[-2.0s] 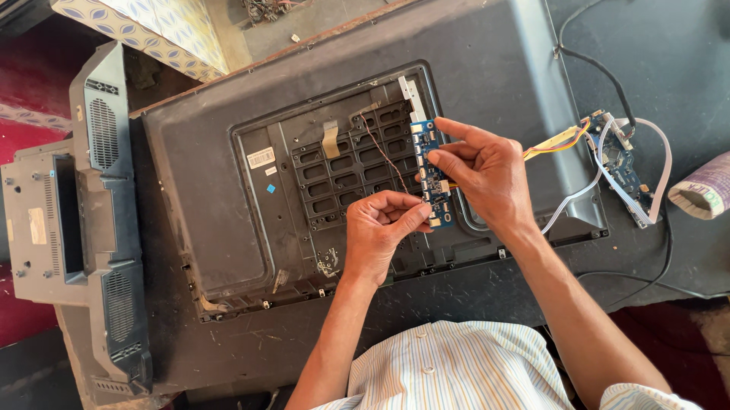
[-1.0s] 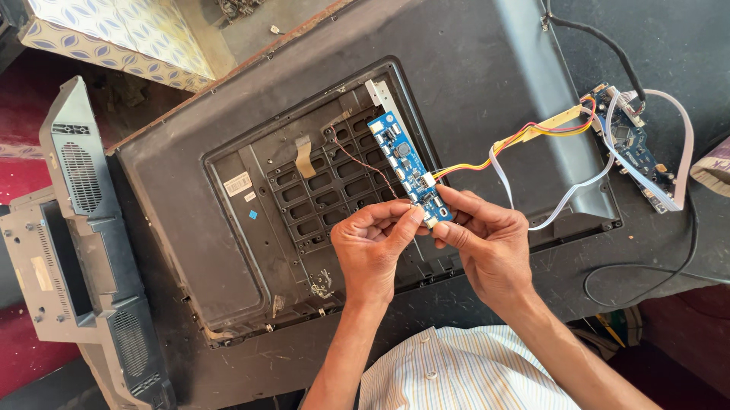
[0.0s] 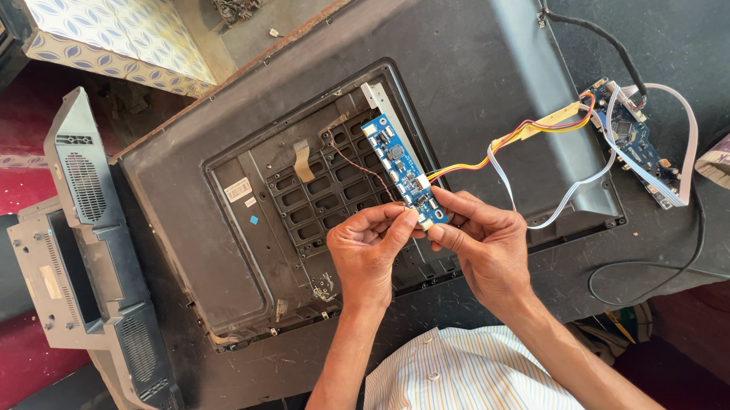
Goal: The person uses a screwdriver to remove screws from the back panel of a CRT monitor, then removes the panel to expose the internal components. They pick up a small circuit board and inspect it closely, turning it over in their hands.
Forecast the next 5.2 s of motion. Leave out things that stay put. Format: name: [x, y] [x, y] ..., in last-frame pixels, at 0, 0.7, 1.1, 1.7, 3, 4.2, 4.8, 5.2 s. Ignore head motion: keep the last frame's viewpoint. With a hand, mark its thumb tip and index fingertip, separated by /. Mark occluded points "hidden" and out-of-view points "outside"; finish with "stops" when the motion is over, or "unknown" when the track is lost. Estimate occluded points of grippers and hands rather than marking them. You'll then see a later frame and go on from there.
narrow blue circuit board: [404, 172] [401, 175] [417, 174] [436, 168] [405, 182] stops
thin twisted red-black wire: [360, 167] [360, 170] [361, 167] [367, 135] [360, 174] stops
left hand: [410, 216]/[406, 205] [409, 217]/[411, 207] [418, 217]/[417, 205] [436, 181]/[432, 174] [411, 230]/[409, 220] [410, 232]/[409, 226] stops
right hand: [435, 233]/[435, 191] [445, 220]/[428, 190] [454, 215]/[436, 210] [454, 224]/[440, 220] [447, 211]/[437, 194] [437, 220]/[432, 196] stops

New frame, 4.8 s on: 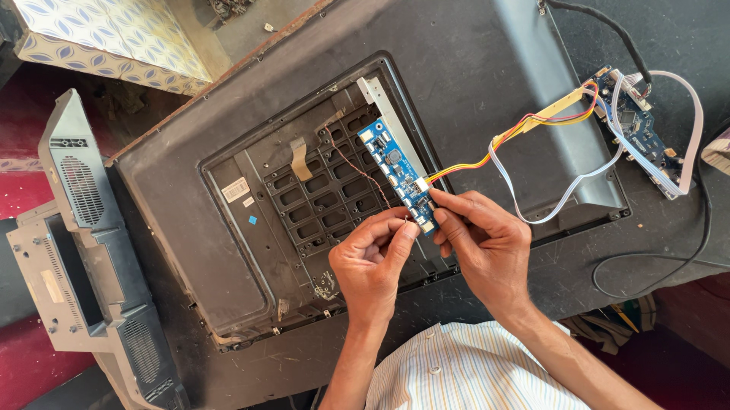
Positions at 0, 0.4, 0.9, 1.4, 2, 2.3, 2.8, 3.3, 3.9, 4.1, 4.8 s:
left hand: [410, 228]/[409, 222] [410, 227]/[409, 222] [411, 226]/[410, 219] [410, 218]/[411, 218] [416, 217]/[419, 213] [413, 214]/[416, 209] stops
right hand: [436, 215]/[432, 190] [436, 216]/[433, 192] [438, 214]/[433, 191] [447, 202]/[430, 191] stops

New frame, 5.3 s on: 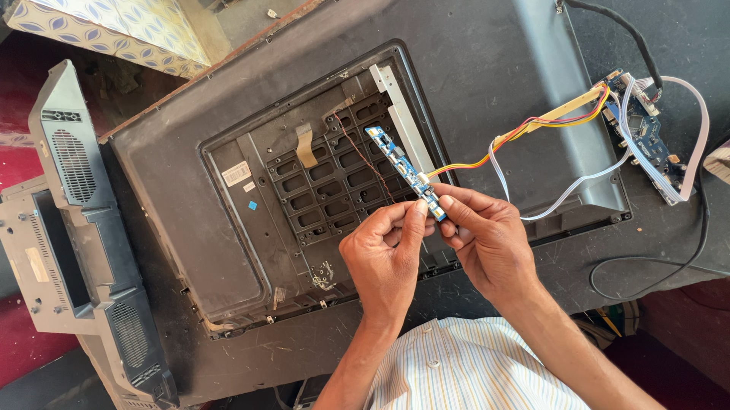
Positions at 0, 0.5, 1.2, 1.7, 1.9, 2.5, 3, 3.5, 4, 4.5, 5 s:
narrow blue circuit board: [406, 173] [405, 172] [414, 164] [416, 160] [417, 161] [415, 162] [413, 166] [407, 171] [406, 172] [416, 166] [417, 168]
left hand: [422, 206]/[424, 201] [422, 206]/[423, 201] [414, 204]/[420, 199] [410, 208]/[415, 203] [412, 211]/[417, 205] [409, 209]/[417, 204] [407, 213]/[416, 206] [414, 214]/[416, 206] stops
right hand: [449, 200]/[434, 185] [447, 201]/[434, 185] [445, 204]/[440, 182] [444, 207]/[445, 181] stops

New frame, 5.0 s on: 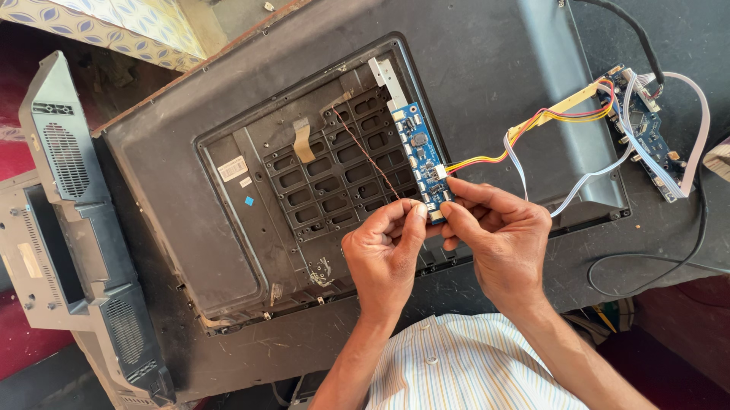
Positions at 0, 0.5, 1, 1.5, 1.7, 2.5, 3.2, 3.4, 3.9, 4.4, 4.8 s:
narrow blue circuit board: [422, 163] [422, 165] [422, 165] [416, 168] [415, 169] [421, 167] [425, 170] [423, 172] [424, 174] stops
left hand: [420, 209]/[425, 203] [420, 210]/[425, 202] [424, 213]/[423, 204] [424, 217]/[428, 210] [424, 218]/[428, 210] [430, 214]/[427, 201] [436, 214]/[434, 206] [438, 215]/[437, 204] [438, 216]/[437, 205] [445, 217]/[442, 212] [449, 216]/[443, 209]
right hand: [449, 206]/[449, 181] [450, 208]/[450, 183] [454, 207]/[452, 182] [452, 210]/[450, 184] [451, 212]/[449, 186] [453, 206]/[449, 178] [459, 200]/[449, 180] [458, 201]/[448, 183] [459, 199]/[440, 184] [458, 203]/[432, 189] [463, 205]/[440, 196]

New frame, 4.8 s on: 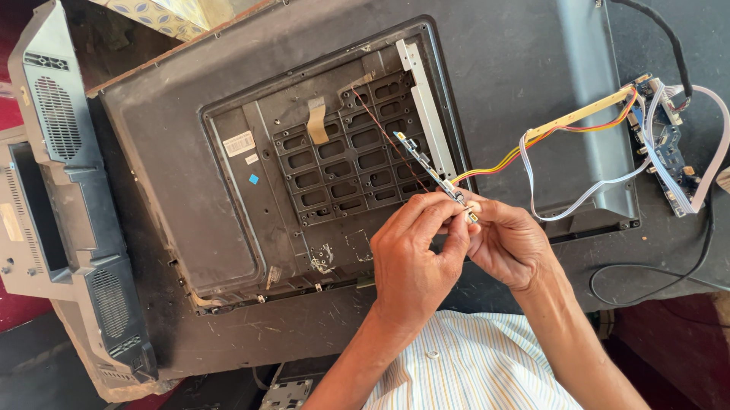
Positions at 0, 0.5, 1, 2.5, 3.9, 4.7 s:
left hand: [464, 215]/[459, 207] [463, 213]/[459, 202] [457, 206]/[453, 196] [447, 210]/[442, 200] stops

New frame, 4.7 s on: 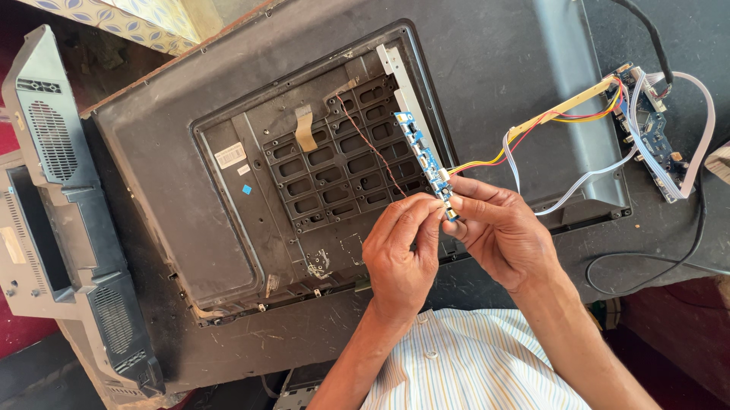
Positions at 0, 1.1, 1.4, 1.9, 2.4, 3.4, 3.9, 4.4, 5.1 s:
left hand: [442, 209]/[437, 199] [436, 211]/[431, 201] [435, 213]/[433, 201] [432, 219]/[431, 206] [435, 220]/[432, 208] [435, 219]/[432, 211] [434, 221]/[427, 209] [431, 226]/[429, 206] [427, 217]/[422, 206]

